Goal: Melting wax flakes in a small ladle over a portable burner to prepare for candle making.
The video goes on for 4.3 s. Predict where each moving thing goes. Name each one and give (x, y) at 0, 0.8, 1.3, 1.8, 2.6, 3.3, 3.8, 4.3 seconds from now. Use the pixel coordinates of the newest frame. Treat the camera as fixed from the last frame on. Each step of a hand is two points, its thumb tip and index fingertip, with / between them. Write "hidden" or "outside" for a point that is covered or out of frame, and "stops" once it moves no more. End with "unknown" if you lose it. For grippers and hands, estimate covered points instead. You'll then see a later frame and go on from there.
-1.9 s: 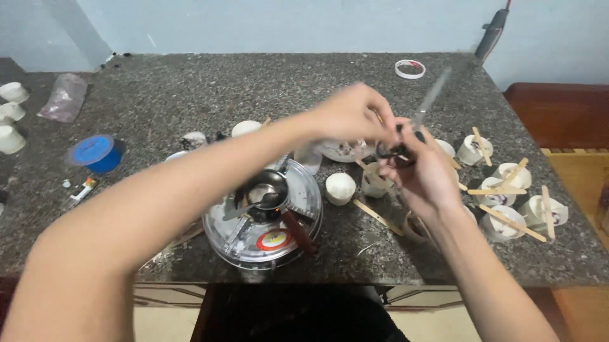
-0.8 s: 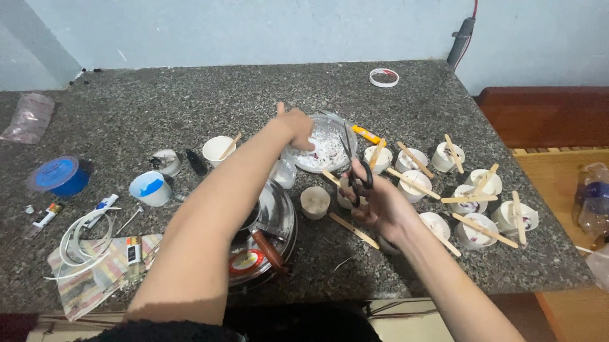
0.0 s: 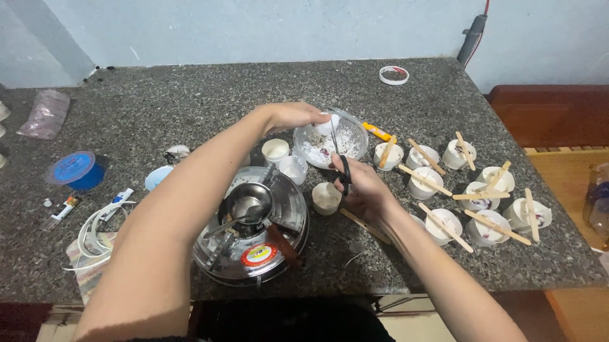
black-handled scissors: (340, 157) (331, 156) (336, 153) (326, 158) (333, 152) (326, 158) (331, 160) (323, 160)
white wax chunk with wick: (325, 124) (314, 128) (320, 136) (312, 136) (318, 132) (317, 139) (320, 137) (313, 140)
left hand: (332, 119)/(330, 124) (319, 125)/(313, 128) (325, 134)/(320, 130) (318, 133)/(312, 132) (320, 130)/(313, 127) (316, 144)/(305, 135) (318, 140)/(304, 132) (313, 149)/(302, 138)
right hand: (331, 150)/(327, 167) (320, 162)/(329, 172) (315, 144)/(329, 167) (311, 160)/(327, 177) (313, 140)/(327, 169) (308, 159)/(326, 176) (312, 149)/(326, 177) (312, 168)/(325, 179)

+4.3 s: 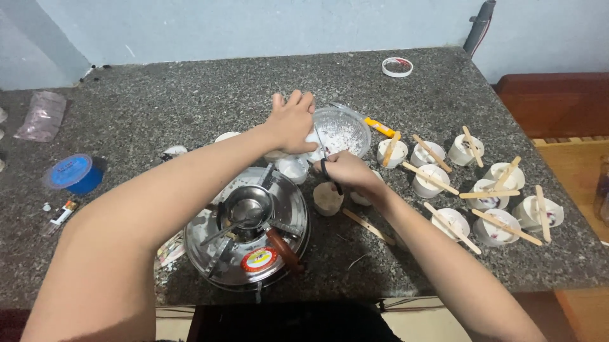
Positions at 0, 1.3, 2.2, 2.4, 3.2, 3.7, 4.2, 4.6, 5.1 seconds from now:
black-handled scissors: (324, 160) (331, 160) (329, 156) (328, 155) (367, 134) (338, 229) (357, 257) (349, 244) (349, 244)
metal spoon: (225, 231) (225, 231) (225, 231) (225, 231) (225, 231) (225, 231) (223, 231) (241, 217) (237, 217)
left hand: (314, 148)/(302, 137) (323, 148)/(313, 139) (319, 147)/(309, 138) (316, 147)/(308, 134) (312, 133)/(283, 128) (200, 283)/(220, 222) (246, 295)/(237, 267) (237, 220)/(242, 218) (219, 217)/(239, 216)
right hand: (313, 168)/(327, 179) (323, 167)/(331, 180) (322, 168)/(332, 182) (331, 169)/(331, 181) (379, 140)/(369, 132) (320, 256)/(337, 231) (372, 286)/(378, 269) (275, 272)/(299, 254) (286, 263)/(297, 266)

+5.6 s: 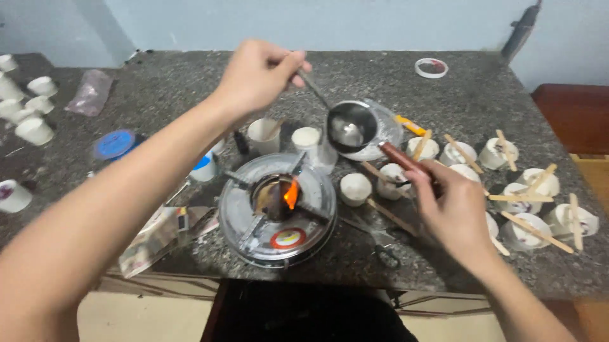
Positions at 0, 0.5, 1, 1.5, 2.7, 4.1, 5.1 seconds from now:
metal spoon: (319, 94) (362, 75) (331, 128) (342, 141) (290, 171) (263, 194) (271, 195)
steel ladle with wooden handle: (351, 127) (427, 115) (418, 120) (411, 118) (297, 177) (273, 201) (272, 198)
left hand: (304, 54)/(311, 73) (359, 41)/(350, 55) (326, 106)/(324, 114) (338, 126)/(334, 131) (278, 162)/(283, 168) (256, 190)/(259, 190) (250, 200)/(260, 199)
right hand: (412, 172)/(410, 165) (476, 151)/(476, 150) (466, 153)/(474, 148) (464, 146)/(470, 143) (347, 214)/(357, 204) (317, 253)/(325, 236) (305, 253)/(316, 247)

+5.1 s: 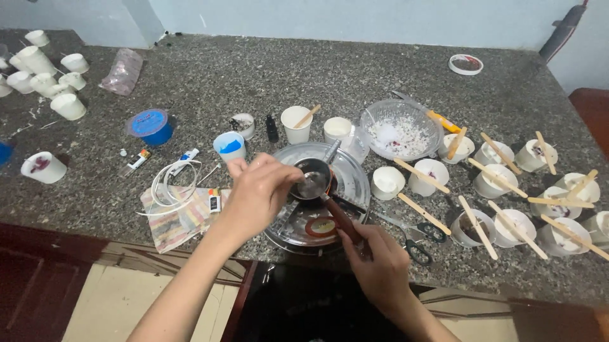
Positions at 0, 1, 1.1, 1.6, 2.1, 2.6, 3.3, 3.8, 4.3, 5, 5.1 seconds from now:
black-handled scissors: (407, 229) (407, 229) (407, 229) (409, 229) (410, 232) (419, 223) (414, 141) (411, 145) (413, 152) (411, 143) (407, 143)
white wax chunk with wick: (383, 131) (383, 131) (383, 131) (383, 131) (383, 131) (390, 125) (403, 110) (397, 116) stops
left hand: (293, 179)/(301, 178) (295, 172)/(305, 172) (293, 164)/(301, 159) (320, 126)/(302, 101) (385, 135)/(395, 118) (381, 132)/(425, 108) (410, 122)/(407, 109) (404, 128)/(400, 120) (395, 128)/(390, 122) (406, 128)/(405, 124) (405, 129)/(404, 124)
right hand: (343, 235)/(354, 229) (352, 242)/(378, 219) (381, 231)/(394, 211) (429, 255)/(415, 227) (441, 261)/(419, 218) (451, 247)/(438, 222) (410, 132)/(407, 144) (402, 147)/(400, 151) (404, 152)/(402, 156) (403, 143)/(400, 154) (399, 146)/(398, 154)

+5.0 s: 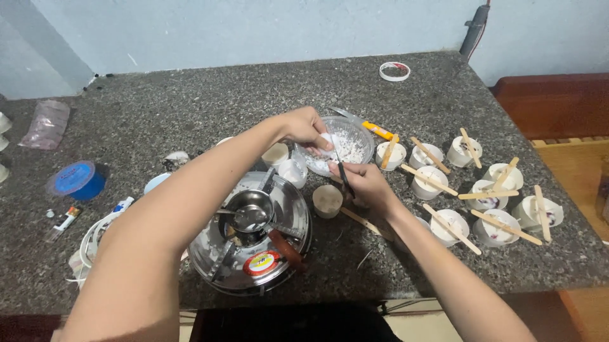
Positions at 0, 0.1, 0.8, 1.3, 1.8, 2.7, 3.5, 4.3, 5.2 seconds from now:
black-handled scissors: (339, 163) (336, 163) (339, 167) (339, 164) (345, 161) (346, 160) (356, 161) (346, 242) (355, 258)
white wax chunk with wick: (325, 141) (324, 142) (324, 148) (323, 152) (327, 148) (327, 150) (328, 151) (269, 192) (269, 192)
left hand: (331, 150)/(331, 145) (330, 151)/(330, 145) (329, 152)/(326, 150) (326, 152)/(323, 151) (331, 149)/(327, 149) (329, 146)/(322, 146) (326, 154)/(327, 143) (272, 127)/(283, 103) (205, 212)/(212, 198)
right hand: (327, 167)/(329, 176) (325, 169)/(328, 175) (332, 177)/(337, 182) (329, 177)/(338, 186) (336, 171)/(344, 183) (337, 172)/(345, 182) (346, 174)/(351, 178) (367, 243)/(358, 251) (364, 147)/(372, 144)

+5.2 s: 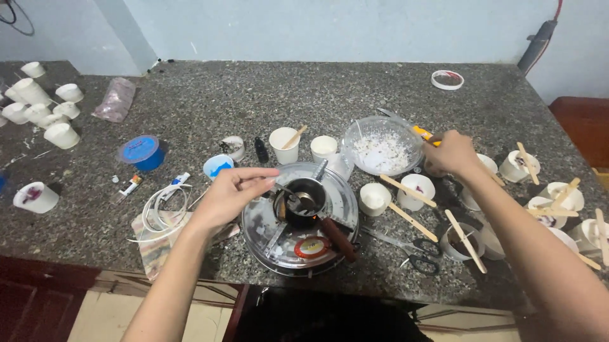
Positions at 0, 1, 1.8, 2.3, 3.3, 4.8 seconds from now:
metal spoon: (284, 189) (281, 133) (312, 142) (312, 156) (291, 136) (317, 147)
clear plastic bowl of wax flakes: (383, 146) (401, 111) (333, 159) (329, 163) (378, 143) (346, 154)
left hand: (269, 185)/(274, 173) (244, 124)/(259, 123) (289, 118)/(301, 130) (291, 131)/(301, 143) (254, 113)/(267, 121) (295, 124)/(308, 136)
right hand: (416, 146)/(423, 144) (444, 120)/(441, 115) (380, 128)/(374, 116) (377, 131)/(366, 121) (422, 124)/(415, 117) (396, 127)/(388, 113)

